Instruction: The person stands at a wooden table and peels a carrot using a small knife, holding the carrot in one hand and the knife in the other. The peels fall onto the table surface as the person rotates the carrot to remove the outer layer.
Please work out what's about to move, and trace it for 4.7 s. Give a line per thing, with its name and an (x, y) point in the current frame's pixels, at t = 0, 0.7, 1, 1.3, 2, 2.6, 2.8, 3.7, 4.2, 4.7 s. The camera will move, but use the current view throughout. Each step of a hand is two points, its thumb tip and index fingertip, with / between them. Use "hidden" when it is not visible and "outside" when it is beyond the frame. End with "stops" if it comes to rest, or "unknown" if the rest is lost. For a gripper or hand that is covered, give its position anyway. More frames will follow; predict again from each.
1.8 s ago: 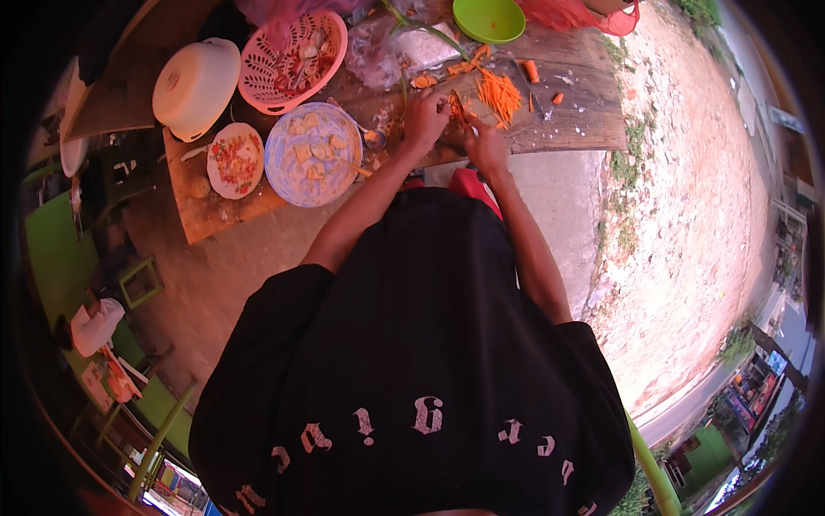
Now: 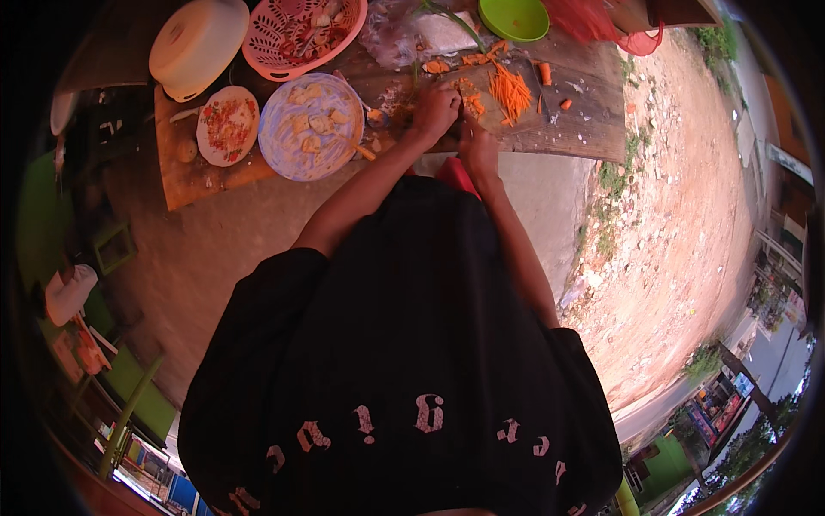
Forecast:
small kitchen knife: (463, 114) (467, 120) (462, 119) (461, 115) (475, 117) (472, 111) (469, 107) (474, 104) (473, 103) (489, 111)
small bunch of carrot strips: (470, 102) (472, 103) (472, 103) (472, 103) (467, 101) (465, 95) (464, 94) (467, 97) (461, 104) (491, 94)
left hand: (456, 101)/(456, 100) (453, 101)/(451, 101) (453, 97)/(450, 96) (451, 96)/(450, 97) (457, 106)/(456, 100) (455, 102)/(454, 101) (455, 102)/(453, 102) (459, 92)/(457, 89) (436, 89)/(439, 85) (421, 98)/(422, 92)
right hand: (462, 125)/(464, 111) (468, 130)/(470, 114) (465, 128)/(466, 113) (462, 124)/(462, 110) (475, 126)/(476, 110) (474, 118)/(470, 105) (474, 118)/(469, 105) (481, 111)/(476, 102) (472, 108)/(469, 94) (487, 116)/(484, 100)

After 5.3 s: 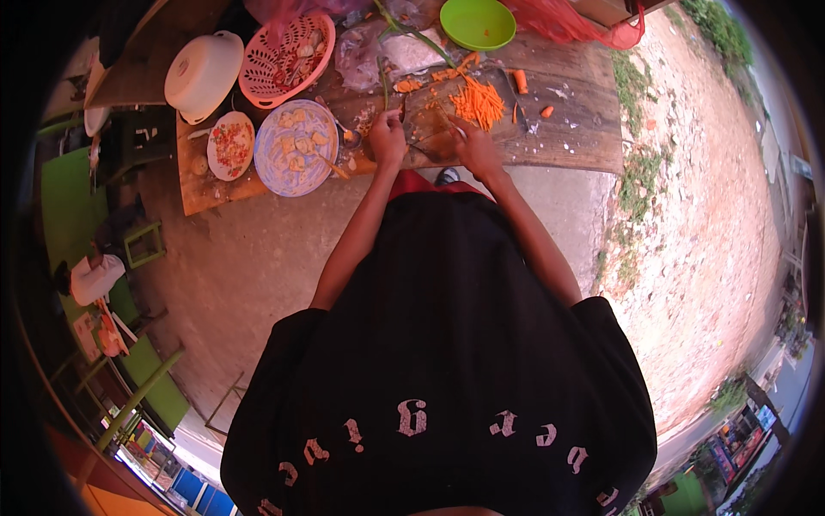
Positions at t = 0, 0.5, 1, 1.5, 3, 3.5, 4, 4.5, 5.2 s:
small kitchen knife: (452, 126) (431, 147) (479, 130) (473, 139) (534, 125) (521, 166) (461, 145) (459, 133) (471, 120)
thick carrot piece: (521, 81) (521, 81) (521, 81) (521, 81) (521, 81) (520, 85) (439, 82) (401, 128) (407, 103)
left hand: (394, 115)/(396, 110) (391, 113)/(394, 109) (436, 138)/(466, 109) (444, 128)/(477, 107) (497, 86)/(505, 75) (515, 84)/(516, 77) (430, 74)/(445, 79) (402, 123)/(401, 118) (400, 90)/(416, 82)
right hand: (452, 129)/(450, 114) (440, 142)/(434, 129) (487, 126)/(476, 130) (480, 144)/(476, 142) (534, 131)/(535, 128) (519, 174)/(519, 170) (465, 153)/(465, 141) (462, 142)/(462, 136) (473, 132)/(471, 131)

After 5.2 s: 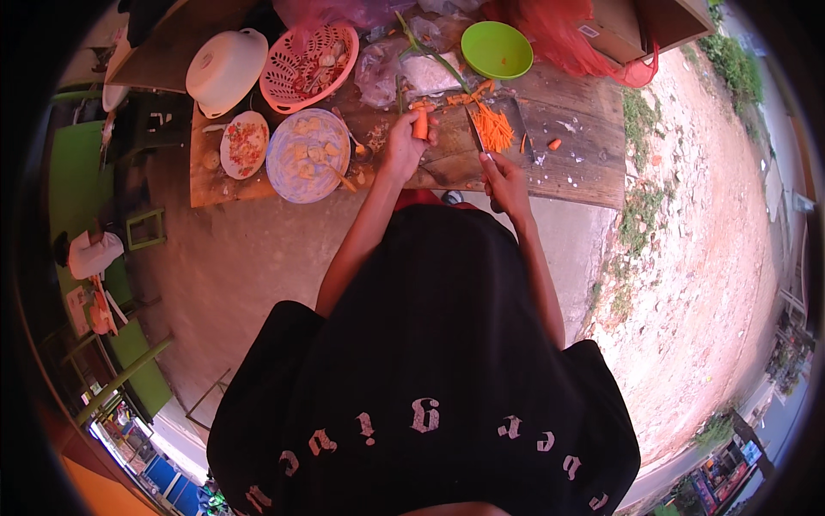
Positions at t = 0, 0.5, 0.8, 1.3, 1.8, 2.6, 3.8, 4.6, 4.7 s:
small kitchen knife: (481, 147) (513, 100) (496, 69) (474, 79) (465, 139) (416, 129) (441, 81) (417, 86) (415, 86)
thick carrot piece: (420, 124) (464, 68) outside (427, 12) hidden hidden (400, 3) (391, 11) (404, 15)
left hand: (415, 110)/(432, 105) (470, 54)/(486, 45) outside outside (449, 186)/(445, 187) (411, 162)/(397, 176) outside outside/(453, 13) outside/(458, 12)
right hand: (481, 158)/(480, 157) (528, 102)/(487, 94) (494, 106)/(505, 70) (472, 98)/(497, 79) (464, 135)/(456, 136) (473, 150)/(487, 149) (415, 110)/(455, 93) (392, 108)/(446, 99) (392, 108)/(443, 100)

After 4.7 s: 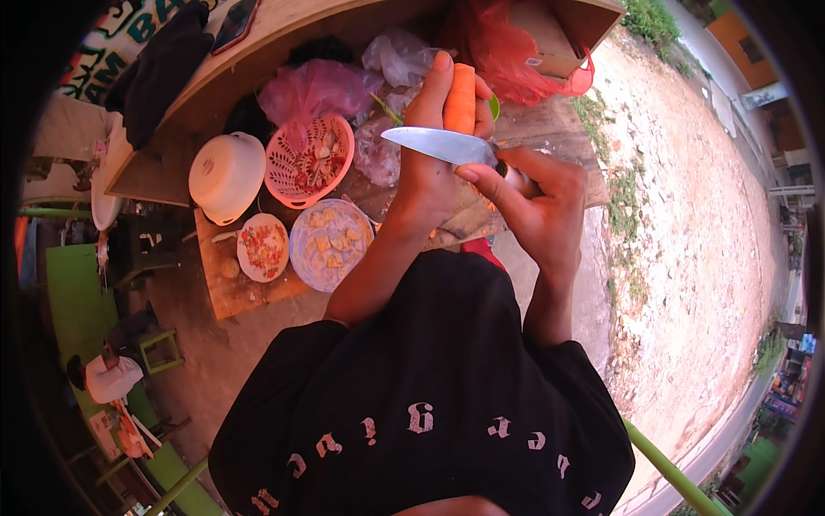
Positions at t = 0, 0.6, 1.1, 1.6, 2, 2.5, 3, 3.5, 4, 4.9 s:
small kitchen knife: (469, 154) (474, 173) (483, 179) (469, 178) (459, 181) (458, 168) (441, 178) (445, 186) (443, 181) (439, 172)
thick carrot piece: (460, 99) (468, 120) (461, 127) (452, 132) (441, 135) (436, 135) (425, 136) (433, 141) (431, 142) (423, 147)
left hand: (436, 59)/(485, 90) (441, 73)/(499, 113) (430, 84)/(490, 115) (420, 93)/(475, 121) (407, 97)/(468, 121) (402, 100)/(459, 125) (387, 104)/(448, 123) (399, 108)/(458, 130) (395, 113)/(453, 131) (394, 116)/(437, 151)
right hand: (460, 174)/(489, 160) (466, 193)/(498, 177) (476, 202)/(499, 186) (463, 198)/(489, 185) (452, 201)/(478, 188) (454, 186)/(479, 178) (436, 197)/(464, 182) (442, 205)/(470, 192) (440, 202)/(466, 185) (436, 193)/(464, 185)

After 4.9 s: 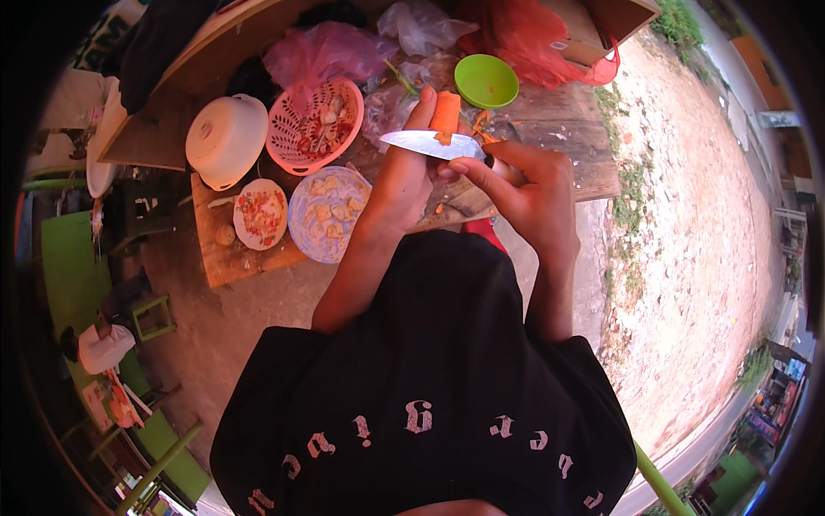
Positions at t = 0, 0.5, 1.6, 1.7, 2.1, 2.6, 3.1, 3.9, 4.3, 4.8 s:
small kitchen knife: (460, 148) (444, 154) (451, 151) (449, 146) (492, 117) (482, 113) (463, 137) (450, 156) stops
thick carrot piece: (445, 120) (427, 127) (423, 151) (421, 146) (426, 164) (410, 166) (391, 146) (429, 118) stops
left hand: (416, 84)/(459, 126) (399, 105)/(428, 119) (393, 114)/(438, 146) (390, 115)/(435, 145) (402, 123)/(437, 173) (386, 130)/(421, 175) (364, 123)/(407, 140) (408, 105)/(442, 120) (409, 103)/(441, 114) (403, 102)/(440, 110)
right hand: (457, 171)/(484, 165) (441, 178)/(468, 163) (450, 170)/(472, 156) (447, 167)/(469, 151) (486, 132)/(505, 135) (440, 123)/(442, 131) (446, 127)/(446, 155) (448, 171)/(463, 173) (448, 169)/(464, 164) (444, 175)/(468, 157)

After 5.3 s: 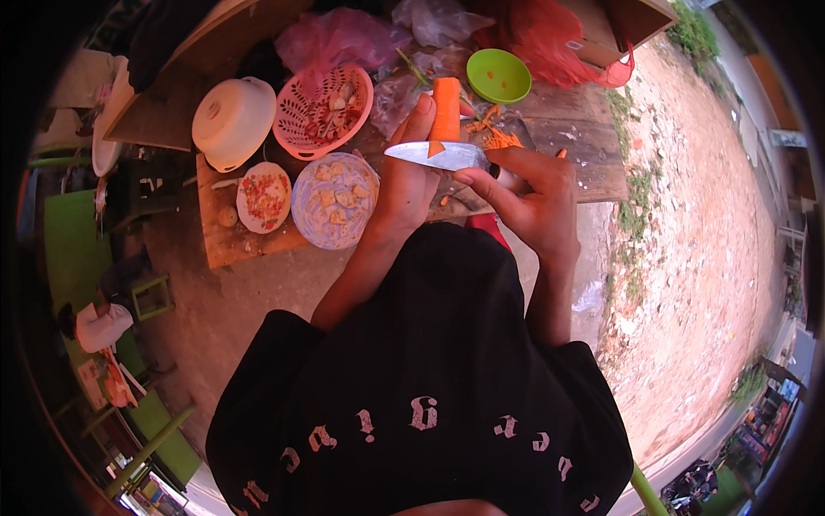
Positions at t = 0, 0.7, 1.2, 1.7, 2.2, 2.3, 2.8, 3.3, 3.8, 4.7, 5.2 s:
small kitchen knife: (464, 157) (466, 154) (467, 163) (484, 143) (498, 122) (473, 144) (476, 133) (463, 157) (490, 134) (525, 114) (476, 138)
thick carrot piece: (445, 110) (456, 114) (462, 121) (458, 124) (449, 125) (446, 115) (452, 126) (451, 117) (454, 131) (437, 140) (414, 115)
left hand: (414, 95)/(461, 103) (427, 101)/(471, 111) (428, 107)/(474, 114) (426, 109)/(475, 114) (422, 111)/(466, 108) (417, 108)/(457, 104) (420, 114)/(464, 117) (419, 105)/(464, 110) (423, 116)/(463, 126) (411, 113)/(453, 136) (388, 109)/(434, 111)
right hand: (462, 177)/(485, 161) (462, 177)/(487, 159) (464, 187)/(490, 171) (476, 165)/(501, 151) (494, 146)/(518, 138) (471, 163)/(495, 151) (470, 156)/(495, 143) (459, 180)/(485, 165) (484, 151)/(508, 141) (482, 120)/(478, 122) (449, 137)/(461, 138)

